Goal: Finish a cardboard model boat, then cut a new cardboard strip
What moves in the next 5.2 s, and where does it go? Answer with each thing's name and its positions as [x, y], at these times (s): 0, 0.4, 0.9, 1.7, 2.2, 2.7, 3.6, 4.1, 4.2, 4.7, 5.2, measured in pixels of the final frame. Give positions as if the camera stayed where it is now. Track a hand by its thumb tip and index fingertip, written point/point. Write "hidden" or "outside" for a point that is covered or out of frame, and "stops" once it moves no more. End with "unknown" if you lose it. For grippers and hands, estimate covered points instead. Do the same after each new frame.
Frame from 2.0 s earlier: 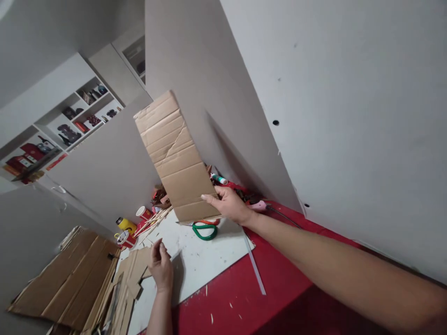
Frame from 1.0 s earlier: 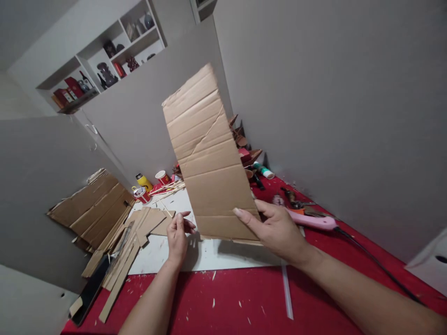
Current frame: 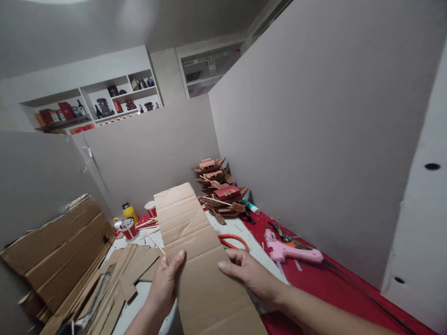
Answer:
long creased cardboard sheet: [198, 261] [208, 257] [212, 260] [217, 261] [206, 264] [205, 264] [210, 251] [204, 251] [205, 257] [196, 260] [199, 263]
left hand: [183, 252]/[186, 245] [197, 262]/[199, 254] [206, 275]/[207, 263] [207, 281]/[213, 276] [193, 266]/[197, 261] [198, 271]/[201, 262] [199, 275]/[202, 263] [192, 266]/[195, 266] [190, 265]/[194, 266] [181, 258]/[183, 255] [186, 262]/[186, 260]
right hand: [220, 263]/[212, 265] [223, 265]/[210, 261] [225, 256]/[214, 256] [228, 242]/[218, 251] [224, 257]/[223, 267] [222, 261]/[216, 268] [224, 252]/[217, 253] [221, 266]/[215, 268] [222, 269]/[215, 271] [220, 272]/[214, 271] [221, 263]/[215, 263]

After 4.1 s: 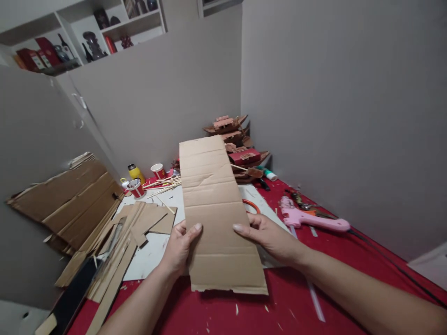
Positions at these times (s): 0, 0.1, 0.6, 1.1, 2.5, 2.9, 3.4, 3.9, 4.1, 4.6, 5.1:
long creased cardboard sheet: [215, 212] [215, 217] [205, 220] [208, 222] [212, 221] [212, 222] [215, 224] [213, 221] [214, 221] [209, 229] [208, 229]
left hand: [202, 225]/[204, 224] [199, 224]/[202, 224] [189, 217]/[192, 215] [195, 221]/[194, 219] [209, 230]/[202, 218] [208, 228]/[199, 219] [207, 230]/[200, 219] [208, 232]/[199, 218] [210, 231]/[199, 217] [197, 223]/[197, 217] [192, 219]/[196, 215]
right hand: [235, 227]/[225, 227] [235, 230]/[225, 230] [232, 232]/[223, 230] [234, 224]/[225, 223] [240, 219]/[231, 222] [237, 224]/[227, 227] [239, 220]/[228, 222] [241, 219]/[231, 222] [241, 220]/[228, 221] [234, 233]/[221, 233] [233, 242]/[220, 242]

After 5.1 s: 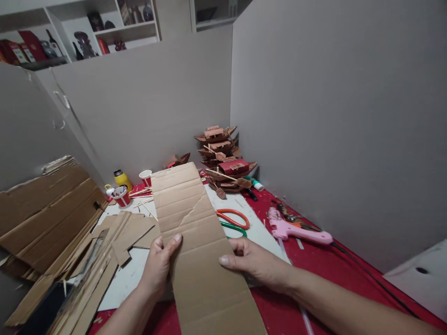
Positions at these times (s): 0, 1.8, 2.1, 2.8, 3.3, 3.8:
long creased cardboard sheet: [197, 246] [217, 221] [216, 223] [220, 213] [193, 245] [213, 258]
left hand: [181, 235]/[185, 229] [179, 240]/[180, 244] [181, 243]/[178, 245] [155, 225]/[154, 233] [174, 238]/[179, 224] [205, 263]/[204, 238]
right hand: [224, 262]/[210, 261] [227, 237]/[222, 230] [226, 238]/[220, 234] [236, 217]/[229, 212] [224, 258]/[213, 254] [227, 249]/[215, 248]

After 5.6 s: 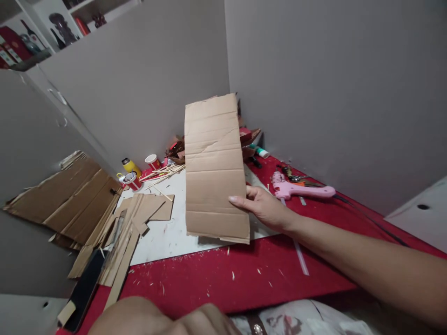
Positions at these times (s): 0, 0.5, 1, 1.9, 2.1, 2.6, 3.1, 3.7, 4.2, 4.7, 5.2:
long creased cardboard sheet: [214, 167] [213, 172] [213, 170] [207, 204] [209, 206] [215, 204] [201, 184] [185, 162] [122, 175] [106, 190] [27, 226]
scissors with green and orange handles: [248, 186] [248, 186] [248, 186] [248, 186] [248, 186] [248, 186] [248, 186] [248, 186] [224, 189] [224, 194] [224, 252]
right hand: [229, 199]/[222, 197] [228, 201]/[221, 200] [229, 200]/[221, 200] [229, 211]/[217, 215] [230, 206]/[218, 209] [232, 195]/[222, 196] [230, 203]/[222, 200] [229, 213]/[227, 214] [235, 195]/[230, 191] [222, 198]/[230, 197] [219, 276]/[217, 255]

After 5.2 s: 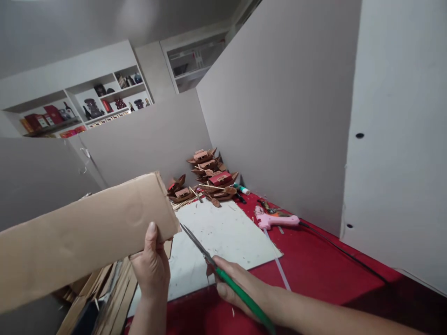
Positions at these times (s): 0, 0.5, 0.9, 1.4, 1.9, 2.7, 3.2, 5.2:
long creased cardboard sheet: [84, 240] [90, 253] [94, 250] [101, 251] [110, 249] [119, 245] [125, 244] [131, 268]
scissors with green and orange handles: [218, 270] [213, 265] [209, 258] [213, 259] [215, 253] [220, 249] [218, 248] [227, 246]
left hand: [152, 224]/[135, 215] [157, 228]/[138, 224] [159, 225]/[139, 222] [164, 225]/[147, 222] [172, 227]/[158, 224] [178, 230]/[166, 227] [177, 235]/[175, 235] [184, 271]/[176, 267]
right hand: [215, 290]/[215, 281] [205, 282]/[201, 274] [201, 274]/[204, 270] [201, 267]/[209, 275] [201, 259]/[211, 268] [205, 254]/[214, 266] [203, 254]/[208, 262] [208, 246]/[220, 269]

